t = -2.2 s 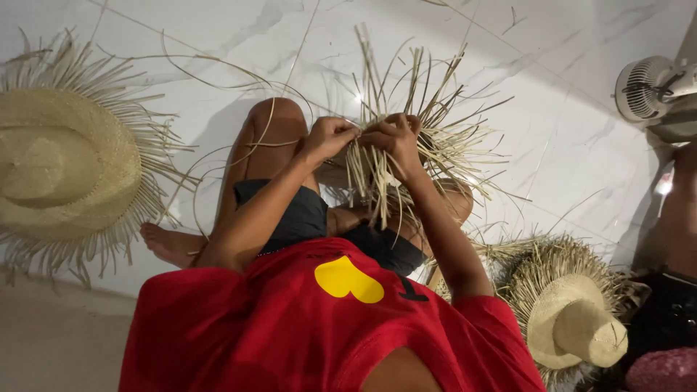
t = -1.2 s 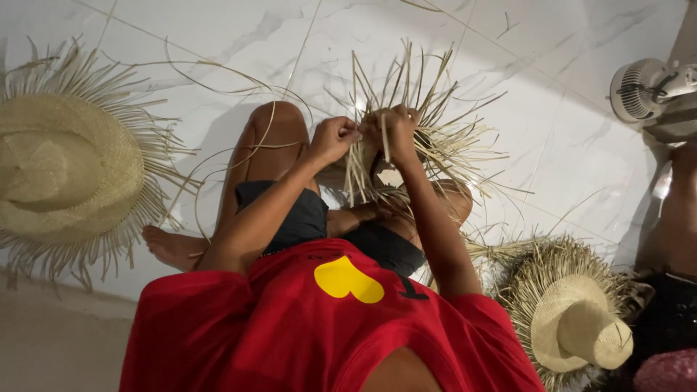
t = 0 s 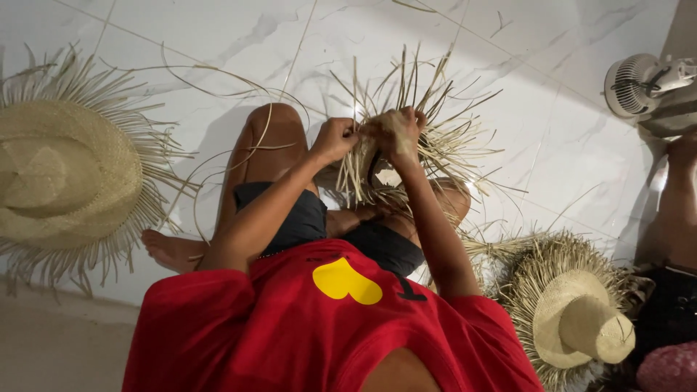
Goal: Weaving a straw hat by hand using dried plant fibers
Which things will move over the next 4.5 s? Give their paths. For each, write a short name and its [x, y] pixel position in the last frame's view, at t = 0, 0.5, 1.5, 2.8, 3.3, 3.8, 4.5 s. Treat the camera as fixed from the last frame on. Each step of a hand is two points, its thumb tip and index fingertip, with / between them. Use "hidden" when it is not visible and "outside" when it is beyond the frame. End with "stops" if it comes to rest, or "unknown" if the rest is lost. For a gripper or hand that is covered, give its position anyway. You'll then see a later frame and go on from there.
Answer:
left hand: [358, 135]/[357, 136] [362, 135]/[358, 135] [370, 134]/[366, 136] [374, 138]/[369, 135] stops
right hand: [364, 133]/[371, 129] [370, 131]/[370, 134] [373, 140]/[381, 142] [387, 130]/[395, 131] [387, 131]/[386, 132] [384, 137]/[393, 141] [386, 159]/[392, 156]

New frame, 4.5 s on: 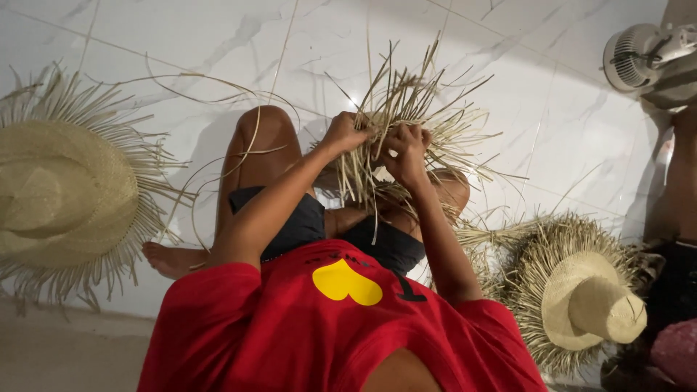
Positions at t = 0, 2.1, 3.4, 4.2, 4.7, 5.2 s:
left hand: [370, 133]/[365, 132] [383, 132]/[366, 133] [367, 105]/[359, 108] [374, 138]/[362, 149] [371, 140]/[345, 137] [362, 144]/[343, 146]

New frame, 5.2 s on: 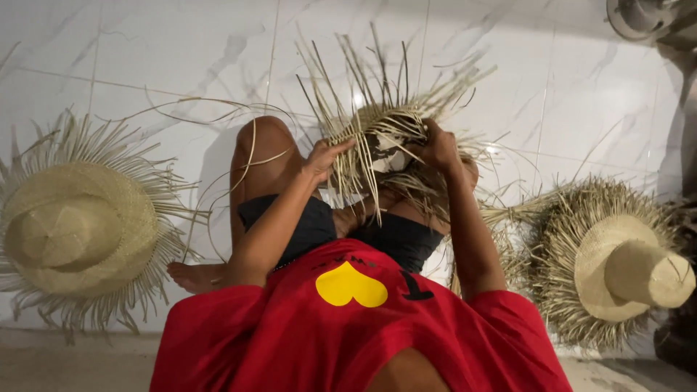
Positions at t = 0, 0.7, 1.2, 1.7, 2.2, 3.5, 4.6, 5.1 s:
left hand: [357, 138]/[342, 142] [310, 134]/[321, 160] [297, 86]/[308, 105] [379, 144]/[378, 139] [355, 83]/[362, 75] [416, 161]/[440, 123] [416, 144]/[417, 144] [411, 209]/[439, 185]
right hand: [406, 150]/[419, 124] [403, 169]/[425, 116] [456, 161]/[459, 129] [437, 143]/[434, 133] [404, 124]/[400, 97] [419, 144]/[418, 122] [425, 64]/[401, 81] [383, 75]/[367, 98]

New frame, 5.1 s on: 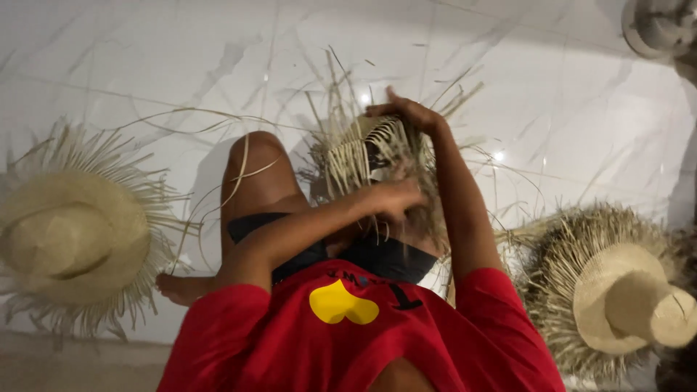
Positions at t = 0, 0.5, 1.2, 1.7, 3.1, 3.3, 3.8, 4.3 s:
long thin straw strand: [246, 133] [246, 133] [246, 133] [250, 134] [263, 130] stops
left hand: [406, 221]/[433, 198] [339, 148]/[326, 142] [353, 133]/[337, 147] [324, 109]/[323, 124] [333, 168]/[325, 168] [339, 174]/[330, 181] [292, 171]/[295, 176] [339, 130]/[343, 136]
right hand: [379, 91]/[364, 112] [363, 128]/[367, 125] [399, 60]/[408, 34] [329, 199]/[327, 197] [333, 174]/[336, 174] [361, 157]/[365, 159] [527, 98]/[526, 103] [394, 127]/[394, 137]

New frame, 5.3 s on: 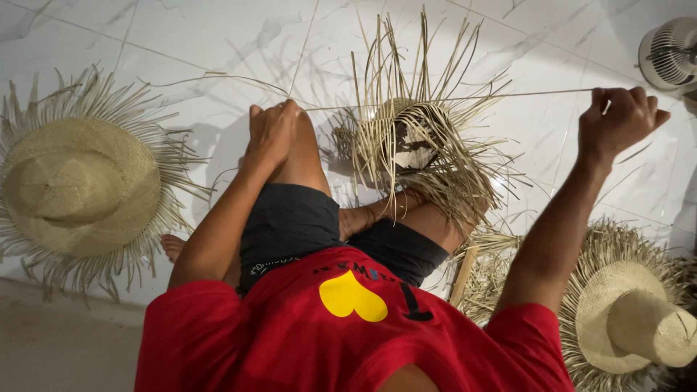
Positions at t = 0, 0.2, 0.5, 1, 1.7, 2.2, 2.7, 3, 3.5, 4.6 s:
left hand: [296, 114]/[296, 117] [345, 132]/[346, 133] [351, 119]/[349, 120] [336, 140]/[336, 139] [364, 125]/[364, 124] [367, 125]/[367, 123] [366, 123]/[367, 123] [368, 123]/[370, 120] [371, 125]/[371, 121] [377, 120]/[376, 120]
right hand: [601, 91]/[599, 91] [507, 80]/[511, 73] [379, 109]/[381, 116] [379, 126]/[381, 127] [388, 124]/[393, 126] [409, 141]/[414, 138] [382, 118]/[388, 113] [377, 112]/[385, 112] [374, 115]/[377, 119] [371, 129]/[375, 128]

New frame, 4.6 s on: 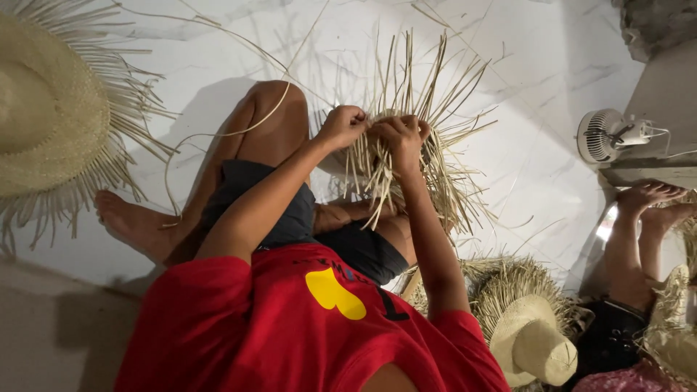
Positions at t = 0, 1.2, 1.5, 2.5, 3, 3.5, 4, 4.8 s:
left hand: [369, 123]/[368, 122] [375, 122]/[369, 128] [374, 124]/[370, 128] [384, 123]/[368, 133] [387, 126]/[369, 131] [392, 128]/[378, 135] [393, 132]/[380, 137] [398, 131]/[379, 137]
right hand: [368, 131]/[372, 131] [381, 130]/[384, 131] [378, 121]/[384, 120] [384, 129]/[390, 134] [395, 130]/[398, 133] [394, 127]/[401, 125] [401, 125]/[403, 123] [407, 126]/[409, 127]

